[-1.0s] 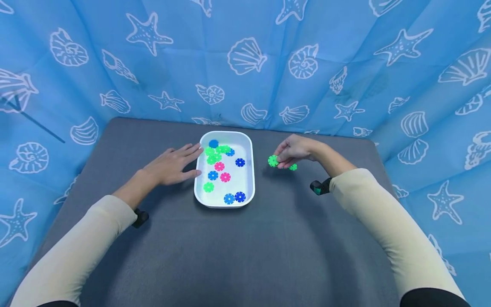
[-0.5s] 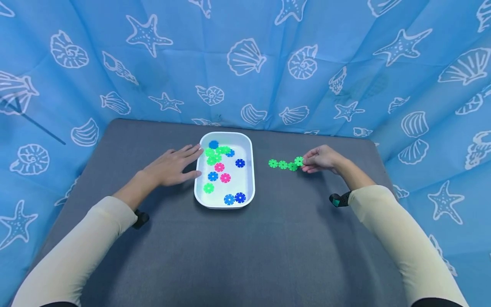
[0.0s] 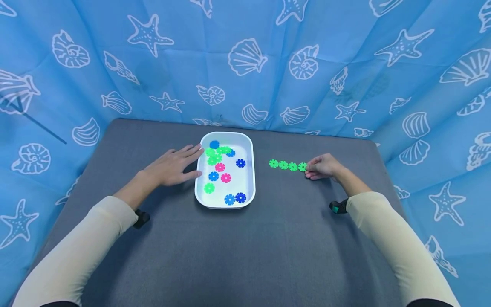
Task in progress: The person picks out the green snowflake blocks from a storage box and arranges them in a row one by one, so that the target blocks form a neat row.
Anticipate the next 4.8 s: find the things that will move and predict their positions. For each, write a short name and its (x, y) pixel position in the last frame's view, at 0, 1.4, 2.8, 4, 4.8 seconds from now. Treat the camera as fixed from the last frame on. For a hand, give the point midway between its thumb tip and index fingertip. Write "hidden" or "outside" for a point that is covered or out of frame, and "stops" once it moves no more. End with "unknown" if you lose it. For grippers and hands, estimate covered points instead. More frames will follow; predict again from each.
green snowflake block: (209, 188) (209, 188) (206, 198) (209, 202) (240, 178)
right hand: (312, 167) (249, 161) (210, 187) (210, 198) (244, 174)

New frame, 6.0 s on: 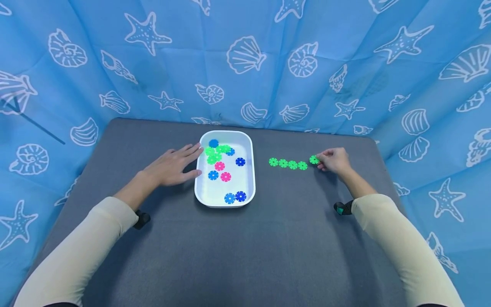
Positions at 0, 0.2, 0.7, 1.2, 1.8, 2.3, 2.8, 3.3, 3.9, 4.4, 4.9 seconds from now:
green snowflake block: (226, 148) (226, 148) (226, 148) (226, 148) (226, 148) (226, 148) (224, 148) (216, 149) (208, 151) (205, 154) (210, 154)
right hand: (322, 157) (323, 161) (323, 165) (304, 146) (250, 136) (233, 140) (232, 141) (226, 142) (215, 147) (208, 152) (214, 151)

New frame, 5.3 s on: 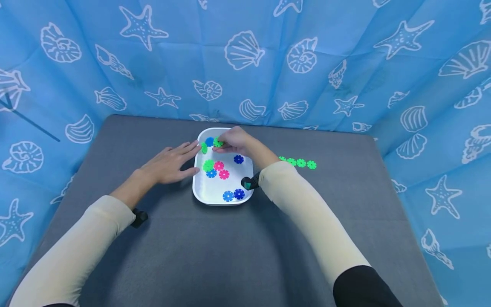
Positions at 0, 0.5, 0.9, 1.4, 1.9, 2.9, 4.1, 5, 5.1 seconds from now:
green snowflake block: (218, 142) (249, 144) (282, 152) (308, 157) (320, 164) (320, 167) hidden (320, 167) (320, 167)
right hand: (222, 140) (251, 142) (287, 150) (315, 156) (327, 164) (327, 161) (245, 139) (214, 147) (213, 147)

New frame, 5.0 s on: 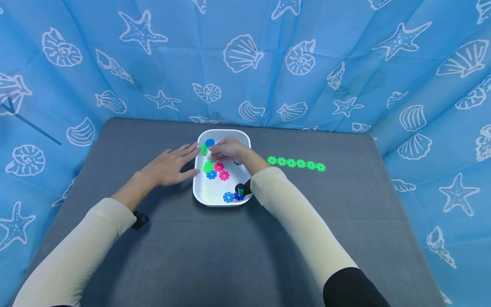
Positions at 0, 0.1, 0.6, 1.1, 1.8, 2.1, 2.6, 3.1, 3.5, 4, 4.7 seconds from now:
green snowflake block: (204, 150) (204, 150) (203, 149) (203, 147) (212, 147) (219, 141) (246, 141) (292, 150) (311, 158) (330, 167) (330, 170)
right hand: (215, 150) (214, 150) (208, 152) (206, 152) (216, 151) (224, 143) (254, 144) (301, 152) (321, 159) (338, 168) (340, 171)

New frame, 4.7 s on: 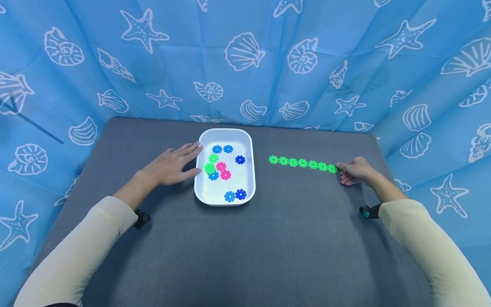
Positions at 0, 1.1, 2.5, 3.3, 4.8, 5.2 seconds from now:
green snowflake block: (213, 159) (213, 159) (206, 157) (204, 160) (211, 155) (228, 151)
right hand: (342, 170) (259, 136) (217, 153) (207, 158) (219, 157) (235, 153)

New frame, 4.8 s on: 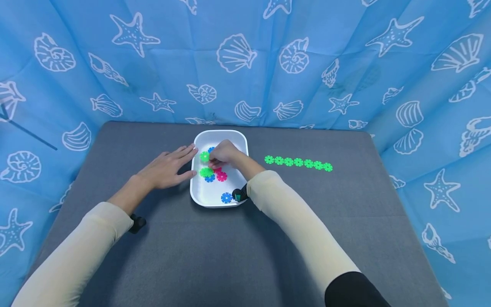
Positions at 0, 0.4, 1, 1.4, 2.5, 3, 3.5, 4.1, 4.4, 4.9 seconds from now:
green snowflake block: (205, 157) (221, 152) (269, 156) (306, 160) (340, 168) stops
right hand: (214, 159) (230, 154) (277, 155) (313, 159) (348, 167) (345, 167) (308, 142) (254, 140) (237, 147) (223, 161)

